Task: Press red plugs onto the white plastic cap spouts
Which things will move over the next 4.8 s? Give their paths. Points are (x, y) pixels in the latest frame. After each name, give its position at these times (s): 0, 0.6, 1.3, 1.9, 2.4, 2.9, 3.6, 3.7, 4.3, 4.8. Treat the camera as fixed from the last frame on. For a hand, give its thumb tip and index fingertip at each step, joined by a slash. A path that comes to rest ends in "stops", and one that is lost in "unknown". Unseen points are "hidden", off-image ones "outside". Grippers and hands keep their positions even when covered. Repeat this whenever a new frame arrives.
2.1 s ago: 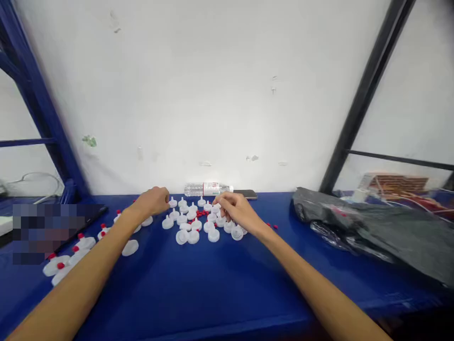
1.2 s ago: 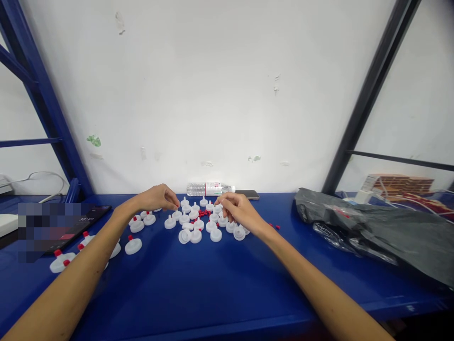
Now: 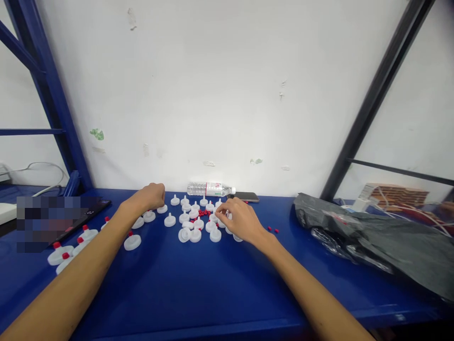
white plastic spout cap: (170, 221) (170, 221) (164, 235) (165, 256) (164, 257) (145, 233) (140, 232) stops
white plastic spout cap: (184, 234) (184, 234) (184, 234) (184, 234) (184, 234) (184, 234) (184, 234) (181, 241) (155, 258) (160, 261)
small red plug: hidden hidden hidden hidden (157, 247) (151, 237) (142, 224) stops
left hand: (167, 206)/(164, 201) (170, 198)/(164, 192) (167, 239)/(165, 233) (164, 258)/(165, 232) (158, 258)/(163, 233) (148, 258)/(157, 244) (152, 258)/(163, 254) (154, 258)/(164, 255) (161, 255)/(167, 248) (158, 264)/(169, 256)
right hand: (218, 213)/(217, 218) (216, 224)/(215, 224) (216, 215)/(216, 216) (158, 249)/(144, 251) (163, 251)/(153, 251) (145, 229)/(144, 226) (178, 235)/(189, 230) (177, 238)/(188, 235) (149, 273)/(155, 255) (161, 218)/(170, 213)

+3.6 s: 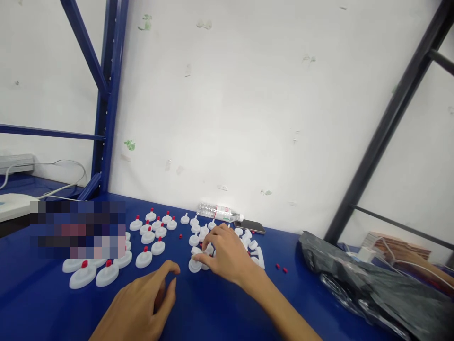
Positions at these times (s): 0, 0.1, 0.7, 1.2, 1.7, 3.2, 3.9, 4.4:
white plastic spout cap: (195, 265) (194, 266) (170, 280) (171, 285) (173, 286) (168, 240) stops
white plastic spout cap: (201, 257) (201, 257) (201, 257) (201, 257) (201, 257) (201, 257) (194, 252) (175, 278)
small red plug: (180, 237) (180, 237) (180, 237) (180, 242) (179, 250) hidden (171, 230) (171, 230)
left hand: (169, 280)/(176, 278) (170, 281)/(177, 278) (173, 278)/(176, 271) (169, 288)/(178, 280) (170, 289)/(179, 279) (166, 282)/(170, 263) (167, 281)/(174, 261) (171, 281)/(173, 261)
right hand: (192, 257)/(201, 254) (190, 261)/(199, 259) (166, 297)/(171, 277) (174, 235)/(181, 231) (179, 239)/(179, 253) (163, 230)/(176, 235) (189, 247)/(188, 249) (176, 262)/(170, 272)

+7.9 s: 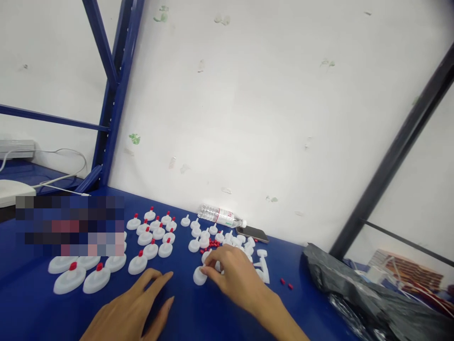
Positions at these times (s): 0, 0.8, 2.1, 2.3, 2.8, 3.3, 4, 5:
white plastic spout cap: (200, 276) (169, 298) (171, 298) (181, 289) (167, 260) stops
white plastic spout cap: (206, 258) (206, 258) (206, 258) (206, 258) (206, 258) (206, 258) (190, 281) (176, 297)
small red plug: hidden hidden (172, 284) (172, 278) (170, 262) (168, 247) stops
small red plug: hidden hidden hidden hidden hidden (164, 297) (170, 285) hidden
right hand: (202, 272)/(201, 273) (210, 265)/(210, 263) (177, 289)/(164, 287) (184, 280)/(173, 276) (165, 253)/(162, 250) (202, 233)/(203, 237) (177, 298)/(185, 275) (168, 313)/(171, 290)

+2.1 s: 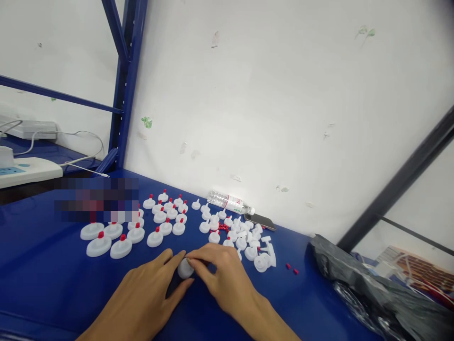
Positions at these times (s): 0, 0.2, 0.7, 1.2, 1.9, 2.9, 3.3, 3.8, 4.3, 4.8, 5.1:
white plastic spout cap: (186, 268) (195, 261) (182, 236) stops
white plastic spout cap: (214, 238) (214, 238) (214, 238) (214, 238) (201, 256) (190, 268) (188, 273) (186, 271) (186, 269) (186, 258) (177, 243)
small red plug: (187, 257) (187, 251) (186, 237) (185, 225) stops
small red plug: hidden hidden hidden (178, 267) (185, 257) hidden hidden (188, 264) (185, 260) (188, 251) (180, 234)
left hand: (181, 271)/(182, 259) (178, 269)/(180, 252) (170, 261)/(180, 261) (174, 264)/(178, 273) (182, 262)/(189, 259) (177, 264)/(190, 266) (186, 264)/(194, 265) (184, 264)/(187, 266) (184, 262)/(186, 263) (181, 259)/(181, 258) (183, 261)/(171, 280)
right hand: (190, 261)/(178, 259) (196, 254)/(186, 251) (179, 231)/(175, 228) (212, 215)/(213, 219) (190, 269)/(197, 251) (182, 280)/(185, 262) (177, 283)/(185, 269) (173, 285)/(184, 270) (172, 281)/(182, 266) (182, 268)/(183, 254) (185, 252)/(181, 230)

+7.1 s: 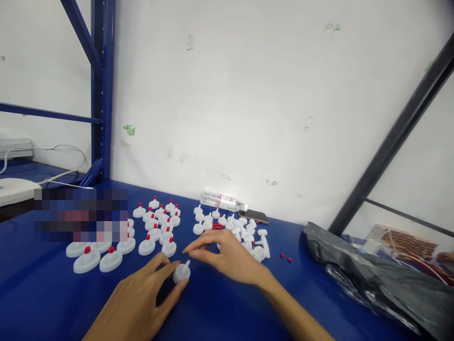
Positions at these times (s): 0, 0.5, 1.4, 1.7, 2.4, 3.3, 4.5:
white plastic spout cap: (182, 274) (182, 278) (174, 235) stops
white plastic spout cap: (198, 229) (198, 229) (198, 230) (197, 230) (178, 275) (173, 270) (172, 278)
small red plug: (187, 252) (181, 268) (177, 235) (176, 227) stops
left hand: (182, 273)/(183, 274) (180, 278)/(174, 288) (174, 272)/(182, 267) (174, 272)/(182, 267) (179, 276)/(185, 265) (177, 272)/(178, 264) (179, 279)/(177, 277)
right hand: (190, 253)/(181, 254) (180, 272)/(177, 272) (175, 223)/(179, 217) (199, 223)/(198, 222) (212, 226)/(212, 229) (184, 274)/(186, 258) (168, 277)/(177, 267)

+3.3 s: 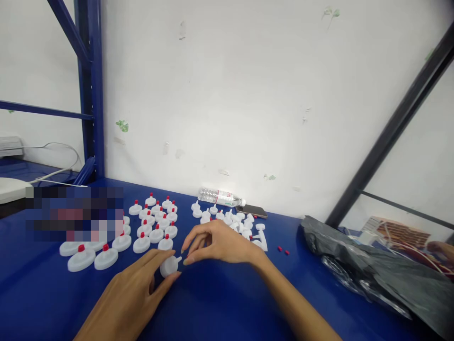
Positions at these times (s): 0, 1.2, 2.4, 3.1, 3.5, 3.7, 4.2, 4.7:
white plastic spout cap: (170, 266) (168, 274) (181, 240) stops
white plastic spout cap: (205, 220) (205, 220) hidden (195, 235) (175, 264) (171, 264) stops
small red plug: hidden (174, 260) hidden (187, 229) stops
small red plug: hidden hidden hidden (203, 243) hidden hidden hidden (195, 248)
left hand: (174, 268)/(175, 259) (176, 274)/(174, 272) (170, 266)/(180, 251) (177, 265)/(177, 245) (180, 265)/(179, 258) (171, 265)/(173, 255) (168, 267)/(171, 257) (170, 267)/(174, 259)
right hand: (180, 270)/(182, 254) (163, 273)/(173, 263) (180, 231)/(179, 224) (193, 229)/(190, 231) (177, 249)/(175, 248) (185, 247)/(188, 249) (187, 252)/(192, 249) (194, 252)/(193, 248)

